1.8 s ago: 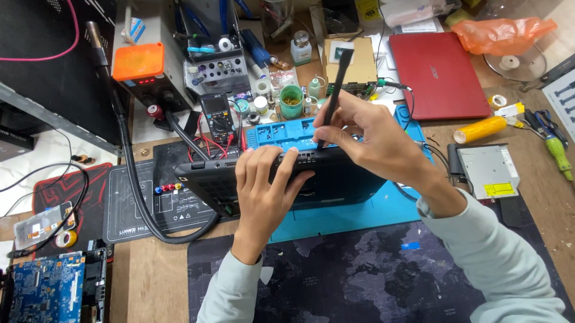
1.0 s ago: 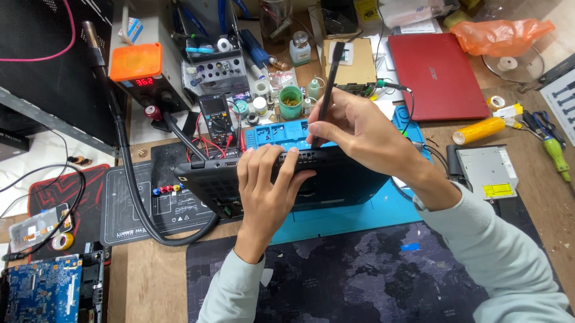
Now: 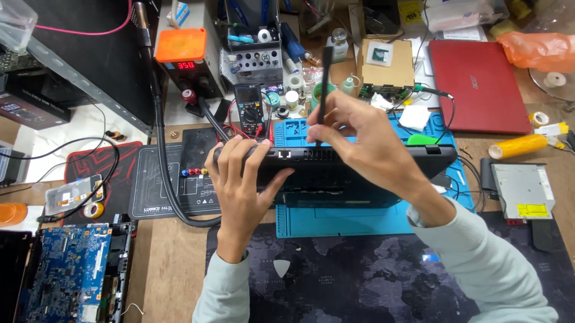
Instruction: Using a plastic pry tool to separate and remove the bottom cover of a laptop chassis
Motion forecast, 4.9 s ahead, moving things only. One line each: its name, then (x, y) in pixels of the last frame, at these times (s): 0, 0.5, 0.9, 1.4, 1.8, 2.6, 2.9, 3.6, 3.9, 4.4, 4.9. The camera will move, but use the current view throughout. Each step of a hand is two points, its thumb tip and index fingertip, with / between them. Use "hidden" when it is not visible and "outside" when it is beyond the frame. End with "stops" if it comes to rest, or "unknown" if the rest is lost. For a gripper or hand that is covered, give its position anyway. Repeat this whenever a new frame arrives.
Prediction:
black laptop: (331, 175) (329, 173) (327, 174) (326, 173) (329, 169) (332, 193) (346, 209) (354, 234) (352, 244) (361, 255) (355, 257)
black plastic pry tool: (323, 95) (313, 97) (300, 92) (411, 49) (484, 159) (431, 161) (435, 161) (425, 174) (422, 182) (424, 191) (416, 186)
left hand: (292, 168)/(267, 146) (294, 165)/(267, 144) (294, 166)/(266, 146) (293, 160)/(267, 134) (294, 152)/(269, 129) (283, 157)/(258, 153) (271, 190)/(262, 192) (290, 197)/(281, 193) (329, 166)/(321, 169) (372, 146)/(351, 165) (356, 136)/(349, 170)
right hand: (307, 134)/(310, 127) (292, 132)/(298, 125) (281, 128)/(286, 124) (372, 85)/(360, 83) (474, 167)/(452, 176) (394, 186)/(426, 179) (401, 194)/(435, 187) (406, 209)/(422, 200) (403, 216)/(418, 208) (404, 221)/(419, 217) (424, 203)/(401, 203)

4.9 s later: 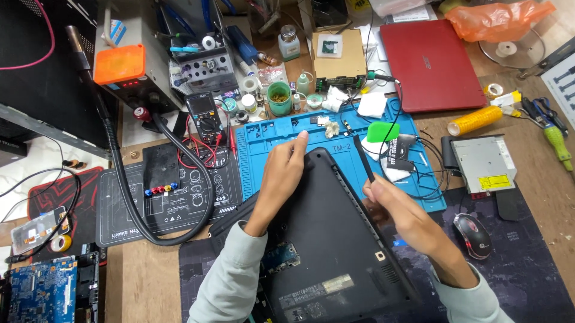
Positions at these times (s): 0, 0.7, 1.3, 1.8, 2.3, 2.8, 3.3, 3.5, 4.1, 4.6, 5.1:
black laptop: (314, 255) (306, 258) (293, 231) (289, 226) (289, 226) (282, 220) (283, 214) (280, 210) (277, 219) stops
black plastic pry tool: (369, 175) (382, 156) (401, 152) (385, 153) (383, 160) (392, 172) (390, 189) (386, 182) (389, 177) (391, 148) (369, 144)
left hand: (302, 134)/(301, 169) (292, 133)/(288, 171) (260, 116)/(252, 143) (249, 114)/(241, 143) (248, 114)/(244, 141) (237, 111)/(251, 128) (237, 115)/(231, 136) (240, 116)/(233, 122) (334, 183)/(310, 164) (340, 192)/(313, 171) (337, 196)/(313, 170)
right hand: (377, 192)/(358, 194) (393, 145)/(383, 149) (396, 156)/(389, 155) (364, 170)/(363, 165) (364, 171)/(367, 168) (393, 171)/(379, 190) (348, 209)/(377, 202) (344, 201)/(374, 195) (352, 193)/(380, 187) (379, 156)/(366, 149) (357, 153)/(352, 147)

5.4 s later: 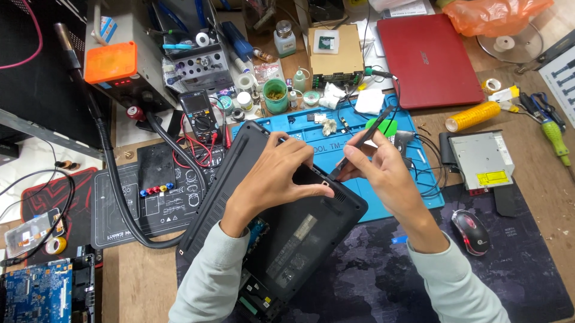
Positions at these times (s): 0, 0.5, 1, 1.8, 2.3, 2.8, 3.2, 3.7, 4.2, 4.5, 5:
black plastic pry tool: (362, 144) (360, 142) (356, 145) (347, 156) (357, 151) (360, 149) (358, 151) (345, 162) (354, 156) (360, 154) (365, 162)
left hand: (333, 198)/(307, 172) (331, 198)/(306, 172) (331, 199)/(305, 173) (332, 195)/(306, 171) (333, 196)/(306, 172) (334, 197)/(307, 173) (335, 197)/(308, 173) (337, 195)/(308, 173) (338, 192)/(310, 172) (331, 182)/(307, 174) (303, 198)/(291, 199)
right hand: (347, 149)/(345, 143) (346, 148)/(345, 143) (345, 150)/(343, 146) (339, 155)/(335, 156) (346, 152)/(344, 152) (347, 152)/(346, 150) (346, 152)/(345, 150) (340, 160)/(336, 161) (344, 156)/(342, 156) (347, 156)/(345, 155) (343, 176)/(346, 173)

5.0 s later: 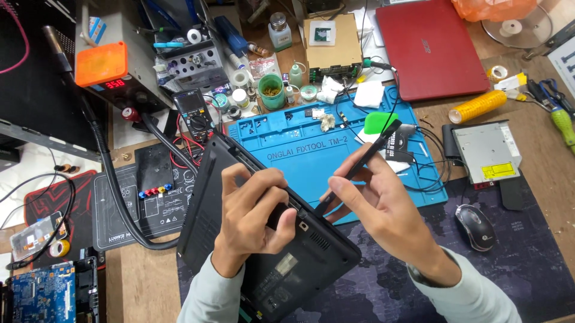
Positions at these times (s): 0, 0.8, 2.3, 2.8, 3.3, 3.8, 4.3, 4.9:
black laptop: (262, 240) (255, 222) (233, 206) (232, 204) (241, 207) (259, 216) (321, 217) (316, 224)
black plastic pry tool: (358, 166) (374, 145) (355, 188) (354, 186) (314, 225) (343, 200) (373, 159) (347, 118)
left hand: (291, 208)/(281, 207) (296, 153)/(278, 162) (250, 113)/(237, 139) (251, 117)/(240, 133) (292, 150)/(255, 135) (280, 129)/(252, 136) (263, 136)/(254, 152) (235, 143)/(236, 157)
right hand: (335, 182)/(339, 178) (354, 160)/(358, 158) (343, 184)/(349, 184) (361, 184)/(348, 184) (283, 243)/(307, 236) (311, 223)/(336, 213) (345, 198)/(367, 177) (342, 128)/(337, 144)

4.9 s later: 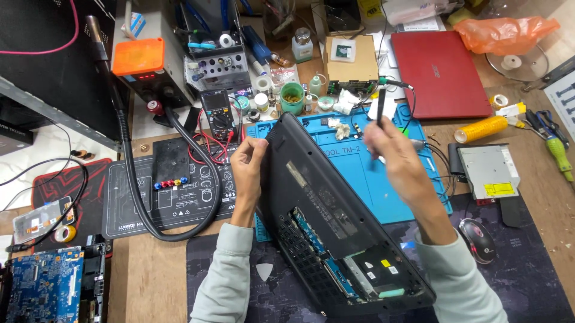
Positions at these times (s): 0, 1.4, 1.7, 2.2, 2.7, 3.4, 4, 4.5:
black laptop: (334, 223) (334, 223) (335, 222) (337, 221) (335, 219) (330, 213) (315, 197) (290, 188)
black plastic pry tool: (379, 121) (318, 84) (330, 89) (355, 110) (370, 128) (382, 145) (399, 135) (377, 116)
left hand: (263, 139)/(262, 153) (267, 143)/(264, 155) (270, 144)/(263, 156) (275, 143)/(267, 156) (272, 143)/(265, 155) (261, 142)/(256, 154) (228, 152)/(228, 165) (203, 167)/(207, 182)
right hand: (374, 130)/(367, 145) (296, 101)/(296, 98) (308, 109)/(307, 104) (331, 129)/(330, 122) (348, 149)/(344, 139) (363, 169)/(358, 161) (374, 154)/(367, 152) (347, 122)/(344, 131)

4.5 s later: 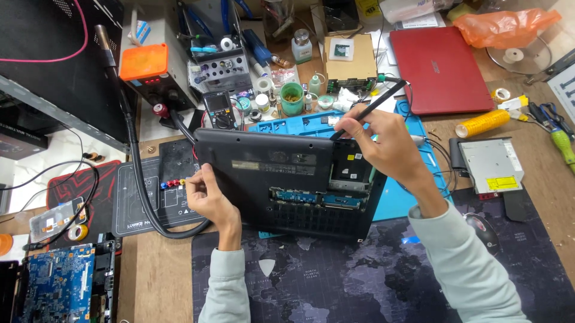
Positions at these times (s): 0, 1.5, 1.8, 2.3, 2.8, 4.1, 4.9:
black laptop: (289, 184) (279, 175) stops
black plastic pry tool: (368, 109) (374, 119) (372, 115) (367, 108) (361, 104) (333, 112) (329, 89)
left hand: (205, 165)/(210, 179) (270, 157)/(258, 146) (334, 151)/(309, 140) (333, 148)/(309, 142) stops
right hand: (339, 116)/(337, 125) (337, 123)/(336, 136) (339, 122)/(337, 131) (335, 122)/(335, 128) (337, 123)/(336, 127) (319, 127)/(317, 125) (316, 116)/(320, 117)

